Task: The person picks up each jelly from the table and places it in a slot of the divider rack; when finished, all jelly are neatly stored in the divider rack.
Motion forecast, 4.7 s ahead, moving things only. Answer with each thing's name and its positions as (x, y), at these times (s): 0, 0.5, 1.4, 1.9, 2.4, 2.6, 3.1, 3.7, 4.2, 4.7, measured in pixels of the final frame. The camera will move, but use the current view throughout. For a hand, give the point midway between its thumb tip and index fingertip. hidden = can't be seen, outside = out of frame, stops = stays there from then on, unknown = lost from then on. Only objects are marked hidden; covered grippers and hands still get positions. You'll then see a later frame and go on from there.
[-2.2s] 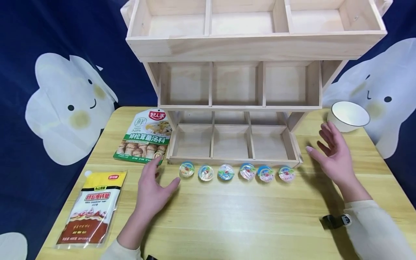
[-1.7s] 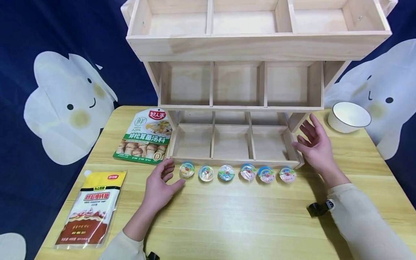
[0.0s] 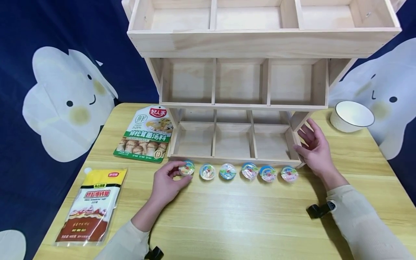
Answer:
yellow jelly cup: (186, 168) (184, 168) (184, 151) (188, 142) (193, 132) (195, 130) (199, 127) (203, 130) (206, 132) (206, 132)
left hand: (188, 172) (185, 172) (184, 155) (189, 145) (194, 135) (195, 133) (198, 131) (203, 133) (206, 135) (206, 136)

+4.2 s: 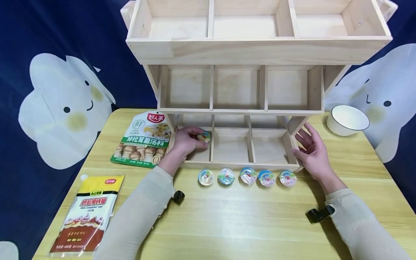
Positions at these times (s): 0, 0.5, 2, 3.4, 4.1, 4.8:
left hand: (204, 140) (204, 140) (193, 143) (201, 178) (205, 179) (208, 180)

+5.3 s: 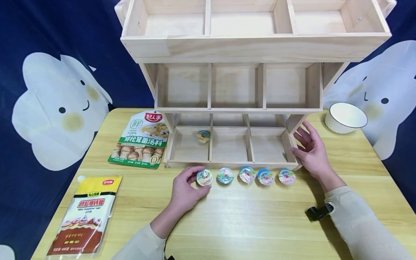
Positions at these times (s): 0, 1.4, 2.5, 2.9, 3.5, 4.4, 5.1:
pale yellow jelly cup: (204, 177) (194, 156) (199, 143) (199, 144) (201, 148) (202, 150) (202, 151)
left hand: (206, 179) (194, 159) (200, 144) (201, 146) (201, 149) (201, 152) (200, 149)

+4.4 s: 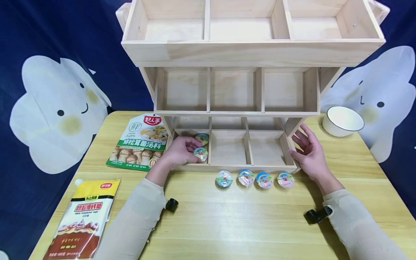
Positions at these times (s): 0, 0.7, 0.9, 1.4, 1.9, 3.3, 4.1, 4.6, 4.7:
left hand: (200, 155) (199, 151) (198, 148) (199, 151) (208, 171) (231, 186) (227, 184) (230, 187) (230, 187)

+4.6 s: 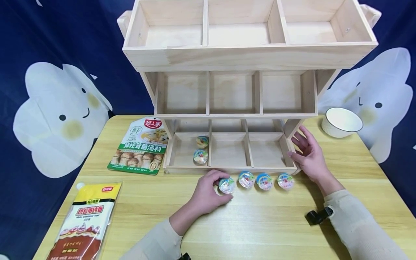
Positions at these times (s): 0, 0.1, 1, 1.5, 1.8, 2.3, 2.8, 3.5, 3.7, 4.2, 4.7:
blue-green jelly cup: (226, 185) (226, 185) (226, 182) (227, 168) (228, 159) (233, 146) (237, 140) (236, 140) (236, 141) (238, 142) (239, 143)
left hand: (230, 188) (230, 188) (231, 186) (231, 172) (232, 163) (237, 148) (239, 141) (239, 142) (239, 143) (240, 145) (241, 146)

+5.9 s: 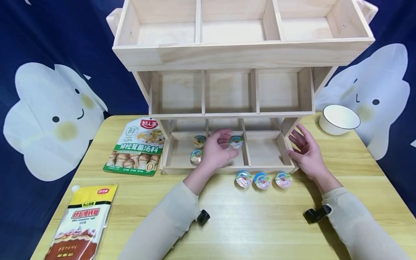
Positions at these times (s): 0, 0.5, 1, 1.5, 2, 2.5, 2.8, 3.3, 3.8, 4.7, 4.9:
left hand: (235, 143) (233, 153) (234, 170) (237, 182) (241, 184) (246, 187) (247, 185) (247, 186) (247, 188) (244, 188) (242, 182)

